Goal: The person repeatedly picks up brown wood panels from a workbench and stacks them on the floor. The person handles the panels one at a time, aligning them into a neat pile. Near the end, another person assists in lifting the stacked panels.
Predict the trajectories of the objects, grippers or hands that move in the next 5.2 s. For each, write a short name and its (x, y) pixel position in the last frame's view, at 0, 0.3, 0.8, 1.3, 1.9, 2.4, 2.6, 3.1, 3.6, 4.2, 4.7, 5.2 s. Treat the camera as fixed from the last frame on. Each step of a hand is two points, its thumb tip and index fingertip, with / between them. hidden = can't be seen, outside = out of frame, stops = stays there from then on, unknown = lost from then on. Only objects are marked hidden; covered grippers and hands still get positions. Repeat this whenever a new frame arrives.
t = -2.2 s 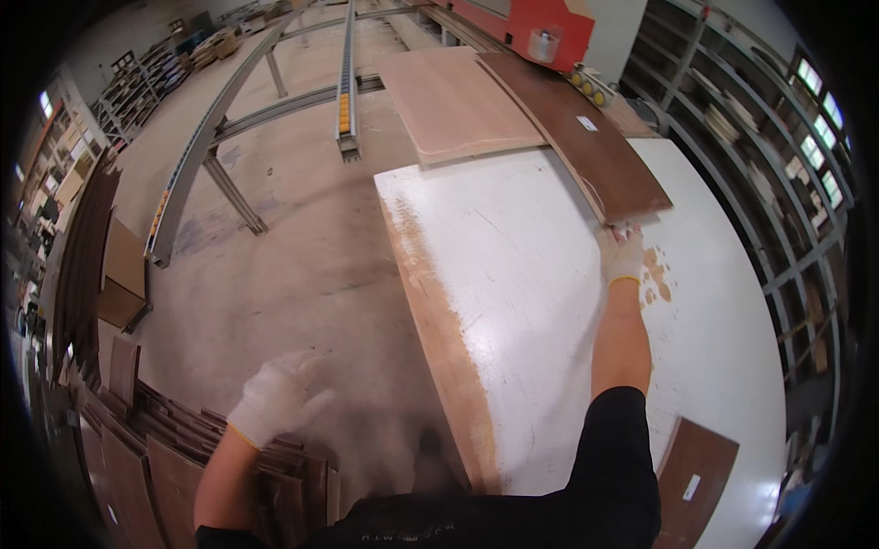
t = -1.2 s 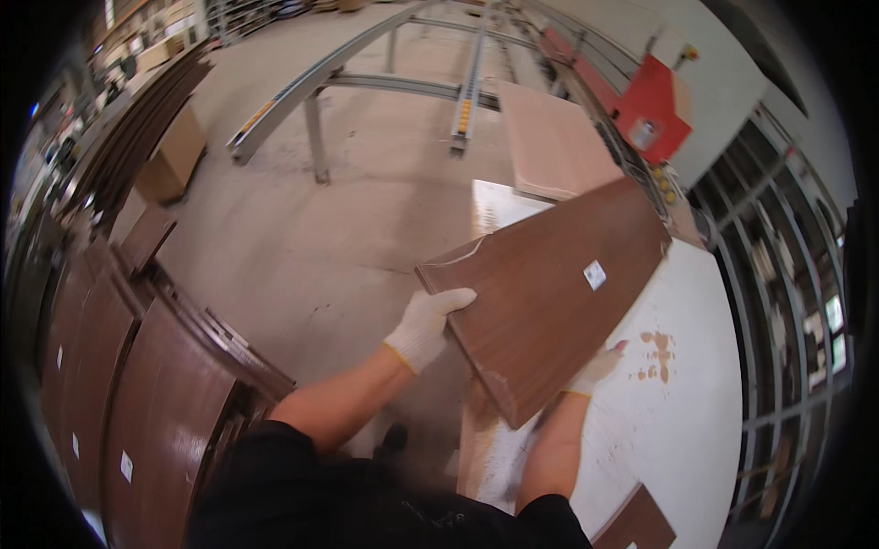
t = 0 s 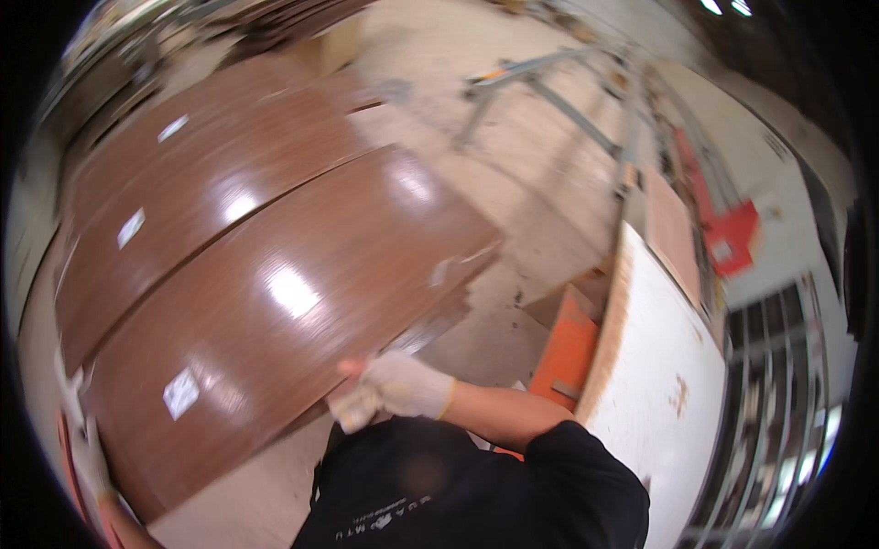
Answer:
long brown wood panel: (282, 316) (300, 300) (308, 279) (303, 261) stops
long brown wood panel: hidden hidden hidden hidden (720, 242) (720, 242) (720, 242) (720, 242) (710, 282) (693, 284) (672, 272) (411, 182)
left hand: (83, 419)/(75, 406) (153, 389)/(139, 356) (308, 386)/(307, 326) (367, 319)/(352, 266) (380, 209)/(364, 186) (385, 209)/(368, 186) (386, 210)/(367, 188) (381, 217)/(367, 192) (507, 214)/(505, 191) (654, 306)/(647, 306) (636, 254)/(633, 246) (130, 172)/(182, 143)
right hand: (341, 380)/(335, 379) (390, 367)/(387, 353) (438, 251)/(450, 223) (525, 292)/(532, 264) (557, 303)/(554, 292) (556, 305)/(554, 294) (559, 301)/(556, 290) (675, 365)/(670, 362) (693, 393)/(688, 395) (623, 338)/(622, 330) (685, 343)/(676, 322) (631, 224)/(618, 202)

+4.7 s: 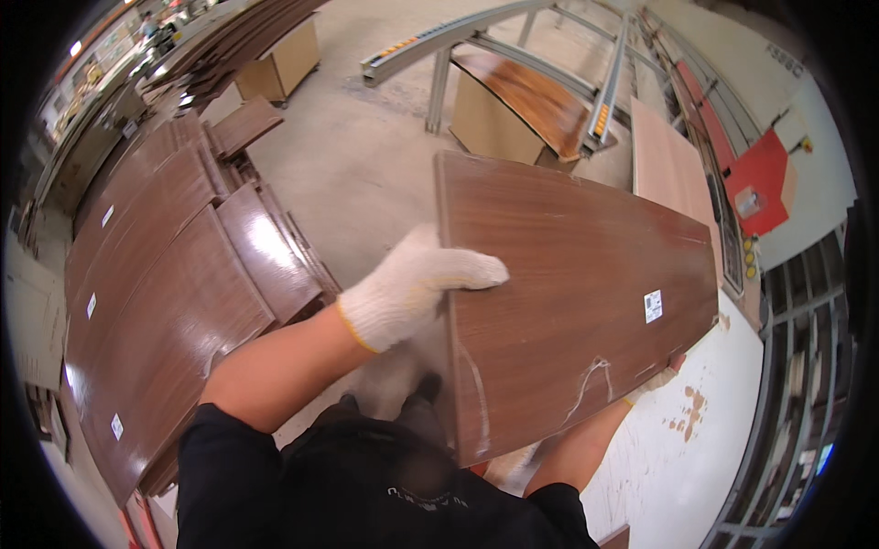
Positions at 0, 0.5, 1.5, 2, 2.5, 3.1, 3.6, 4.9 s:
long brown wood panel: (584, 288) (187, 253) (112, 206) (118, 200) stops
long brown wood panel: hidden hidden hidden hidden (708, 205) (708, 205) (723, 304) (296, 241)
left hand: (492, 266)/(508, 245) (48, 309)/(68, 276) (131, 359)/(112, 343) (129, 370)/(113, 354) (127, 347)/(122, 321) (343, 306)/(355, 255) (644, 347)/(636, 336) (112, 399)/(132, 386)
right hand: (685, 353)/(675, 320) (484, 211)/(474, 175) (105, 197)/(111, 189) (100, 227)/(107, 236) (604, 372)/(617, 374) (708, 351)/(694, 352) (669, 359)/(671, 348) (547, 350)/(538, 288)

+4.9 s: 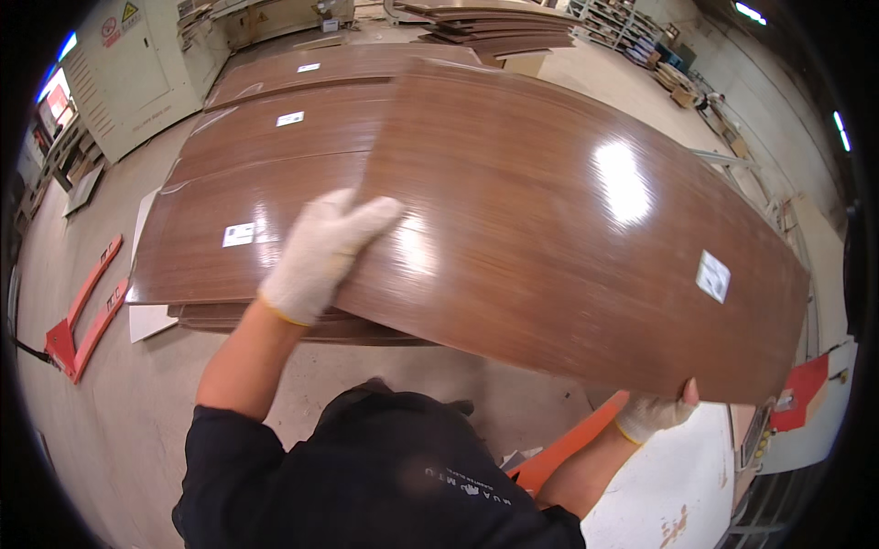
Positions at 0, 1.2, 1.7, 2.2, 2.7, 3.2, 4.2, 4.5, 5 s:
long brown wood panel: (570, 233) (323, 119) (347, 111) stops
long brown wood panel: hidden hidden hidden (760, 385) (760, 385) (759, 450) (707, 442) (687, 384) (488, 211)
left hand: (391, 204)/(399, 215) (199, 150)/(199, 148) (209, 156)/(206, 182) (295, 166)/(278, 180) (516, 244)/(482, 230) (672, 385)/(657, 366) (676, 382)/(682, 381) (684, 289)/(686, 297) (285, 179)/(288, 195)
right hand: (691, 383)/(697, 350) (401, 122)/(406, 121) (392, 163)/(390, 169) (590, 380)/(586, 374) (631, 513)/(632, 510) (675, 526)/(669, 518) (676, 506)/(682, 484) (699, 462)/(708, 444) (651, 349)/(651, 319)

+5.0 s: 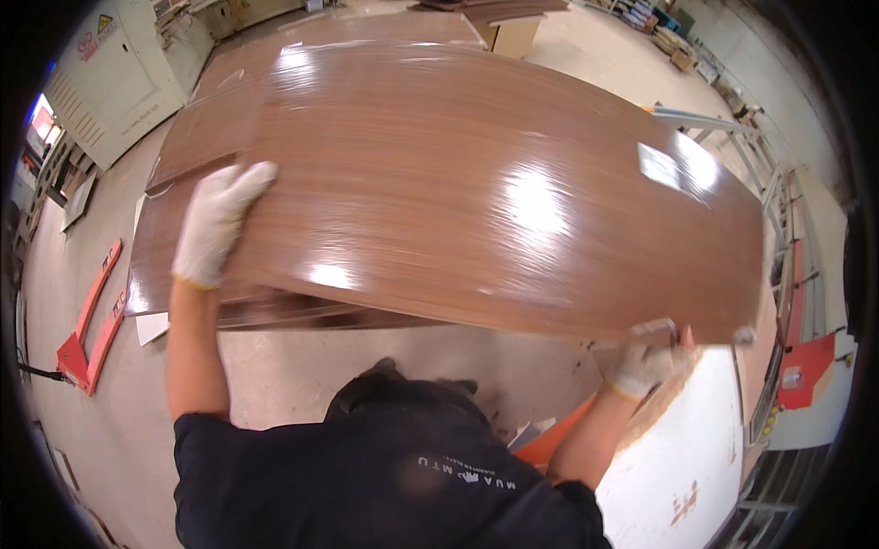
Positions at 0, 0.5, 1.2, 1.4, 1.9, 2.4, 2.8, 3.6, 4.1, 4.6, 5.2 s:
long brown wood panel: (494, 185) (314, 234) (400, 175) stops
long brown wood panel: hidden hidden hidden hidden (771, 398) (771, 398) (770, 404) (765, 398) (691, 259) (359, 41) (288, 54)
left hand: (269, 170)/(276, 185) (120, 274)/(128, 284) (169, 279)/(159, 265) (199, 285)/(198, 274) (298, 318)/(305, 316) (562, 361)/(567, 362) (641, 410)/(639, 404) (697, 384)/(703, 376) (675, 200)/(678, 205) (137, 145)/(144, 133) (147, 117)/(151, 112)
right hand: (668, 330)/(668, 298) (410, 284)/(399, 260) (445, 304)/(450, 303) (459, 255)/(468, 238) (561, 359)/(578, 344) (684, 480)/(687, 475) (705, 482)/(704, 475) (682, 448)/(689, 437) (737, 368)/(735, 333) (462, 46)/(464, 50) (327, 51)/(334, 51)

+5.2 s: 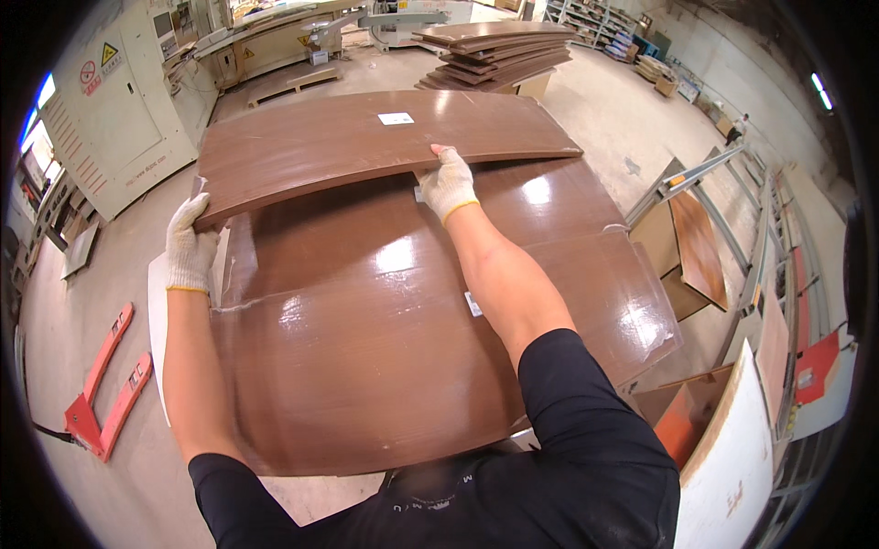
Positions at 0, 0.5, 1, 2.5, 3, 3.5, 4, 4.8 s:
small brown wood panel: hidden hidden outside outside (487, 336) (483, 313) hidden hidden
left hand: (199, 198)/(204, 191) (277, 183)/(278, 167) (538, 288)/(540, 256) outside/(487, 529) (169, 402)/(179, 401) (185, 350)/(187, 348) (171, 257)/(173, 256) (223, 148)/(221, 153)
right hand: (435, 142)/(437, 141) (596, 394)/(597, 370) outside outside (548, 417)/(561, 396) (591, 424)/(587, 418) (250, 131)/(260, 128) (335, 119)/(347, 122)

